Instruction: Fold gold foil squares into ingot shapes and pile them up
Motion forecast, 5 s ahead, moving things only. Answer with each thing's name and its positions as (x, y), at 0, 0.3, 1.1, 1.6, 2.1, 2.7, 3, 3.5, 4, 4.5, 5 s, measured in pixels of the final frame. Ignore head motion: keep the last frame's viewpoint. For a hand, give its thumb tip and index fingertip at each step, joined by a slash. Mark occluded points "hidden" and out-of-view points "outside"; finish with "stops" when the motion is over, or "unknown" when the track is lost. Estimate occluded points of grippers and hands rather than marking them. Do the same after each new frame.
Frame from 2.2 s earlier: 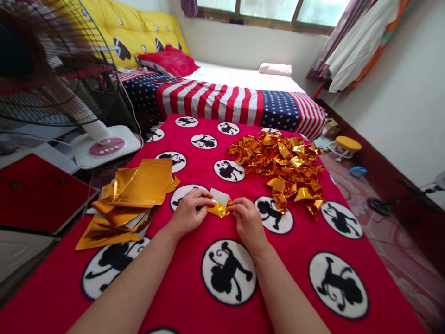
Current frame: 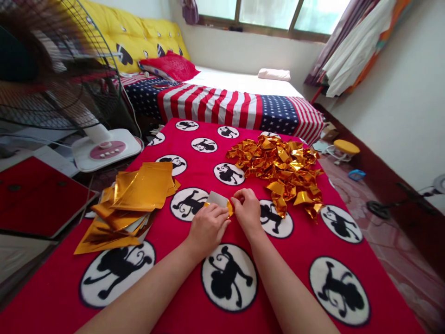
gold foil paper square: (220, 202) (220, 203) (222, 206) (216, 213) (215, 212) (222, 205) (224, 205) (226, 209) stops
left hand: (229, 220)/(233, 215) (224, 218)/(232, 214) (211, 211)/(227, 199) (201, 207)/(213, 207) (203, 214)/(209, 214) (212, 210)/(219, 210) (214, 211)/(218, 213) (219, 219)/(221, 221) (220, 225)/(219, 227) (220, 222)/(217, 227) (219, 220)/(217, 226)
right hand: (235, 199)/(235, 201) (234, 218)/(231, 216) (219, 220)/(212, 218) (236, 215)/(225, 218) (220, 229)/(214, 219) (226, 220)/(219, 218) (226, 220)/(219, 214) (229, 222)/(223, 222) (230, 223)/(228, 227) (229, 221)/(230, 227) (230, 220)/(232, 227)

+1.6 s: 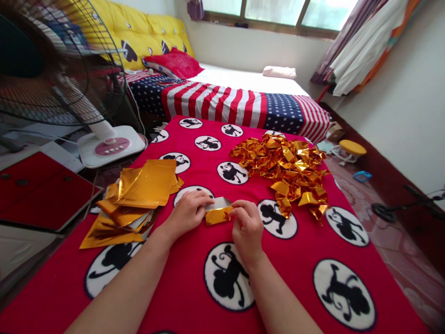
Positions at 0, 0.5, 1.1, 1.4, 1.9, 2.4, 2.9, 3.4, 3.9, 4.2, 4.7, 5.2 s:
gold foil paper square: (219, 212) (218, 210) (225, 204) (227, 204) (229, 208) stops
left hand: (204, 206)/(216, 205) (205, 212)/(212, 213) (215, 209)/(222, 208) (217, 210)/(221, 211) (222, 218)/(224, 220) (223, 224)/(222, 226) (223, 221)/(220, 226) (222, 219)/(220, 224) (221, 218)/(219, 223) (220, 218)/(220, 223) (220, 219)/(220, 223) (221, 220)/(225, 219)
right hand: (239, 214)/(228, 217) (223, 228)/(217, 218) (229, 219)/(222, 217) (229, 219)/(222, 212) (232, 221)/(226, 221) (233, 222)/(231, 226) (232, 220)/(233, 226) (233, 219)/(235, 226) (232, 217)/(233, 224) (232, 217)/(233, 224) (231, 217)/(233, 224) (235, 220)/(232, 222)

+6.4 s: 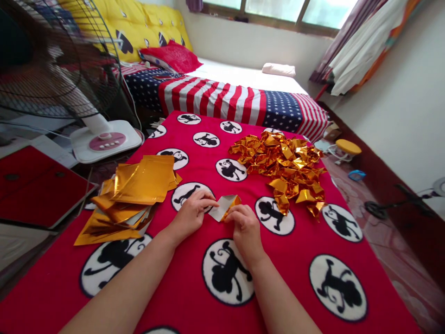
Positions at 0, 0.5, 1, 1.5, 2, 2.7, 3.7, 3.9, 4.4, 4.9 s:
left hand: (202, 208)/(221, 207) (210, 209)/(221, 215) (210, 212)/(219, 217) (208, 212)/(220, 218) (209, 211)/(220, 215) (213, 214)/(221, 214) (221, 223)/(224, 226) (223, 220)/(223, 224) stops
right hand: (235, 218)/(226, 225) (238, 215)/(228, 221) (232, 219)/(227, 220) (226, 226)/(227, 220) (227, 226)/(223, 219) (229, 222)/(227, 220) (232, 225)/(228, 222) stops

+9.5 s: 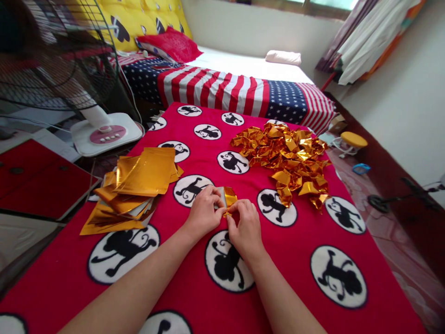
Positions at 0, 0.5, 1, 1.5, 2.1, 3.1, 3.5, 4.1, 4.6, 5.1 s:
left hand: (224, 207)/(223, 211) (222, 207)/(222, 211) (224, 208)/(223, 211) (224, 208)/(222, 211) (225, 208)/(223, 210) (227, 207)/(222, 210) (226, 205)/(222, 206) (201, 193)/(214, 187) (210, 196)/(224, 197) (215, 209)/(231, 210)
right hand: (231, 216)/(230, 214) (231, 217)/(225, 219) (237, 224)/(224, 221) (242, 226)/(226, 217) (239, 225)/(227, 219) (239, 229)/(226, 224) (233, 228)/(223, 216) (222, 218)/(226, 221) (228, 215)/(225, 218) (246, 208)/(240, 212)

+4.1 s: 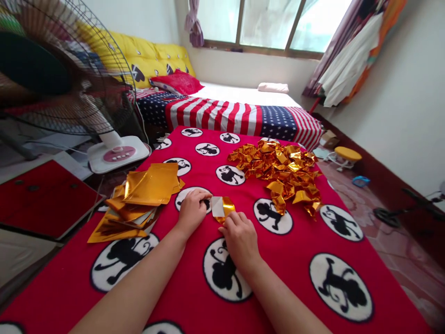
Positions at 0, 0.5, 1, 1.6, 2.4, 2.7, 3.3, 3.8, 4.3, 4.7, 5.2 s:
gold foil paper square: (222, 208) (223, 210) (230, 212) (230, 221) (231, 222) (231, 220) (232, 215) (231, 214) (230, 214) (232, 212) (230, 208)
left hand: (201, 203)/(213, 197) (209, 206)/(222, 207) (214, 217)/(228, 218) (221, 227)/(228, 227) (221, 225)/(227, 225) (221, 223)/(225, 224) (222, 215)/(224, 215) (222, 213)/(223, 213) (222, 211)/(220, 210) (226, 210)/(221, 211) (228, 206)/(227, 207)
right hand: (220, 227)/(224, 229) (225, 223)/(223, 226) (243, 216)/(237, 220) (244, 227)/(236, 227) (244, 228)/(235, 226) (243, 226)/(236, 225) (243, 218)/(239, 220) (243, 218)/(241, 214) (243, 217)/(242, 215) (241, 211)/(240, 208) (234, 206)/(231, 207)

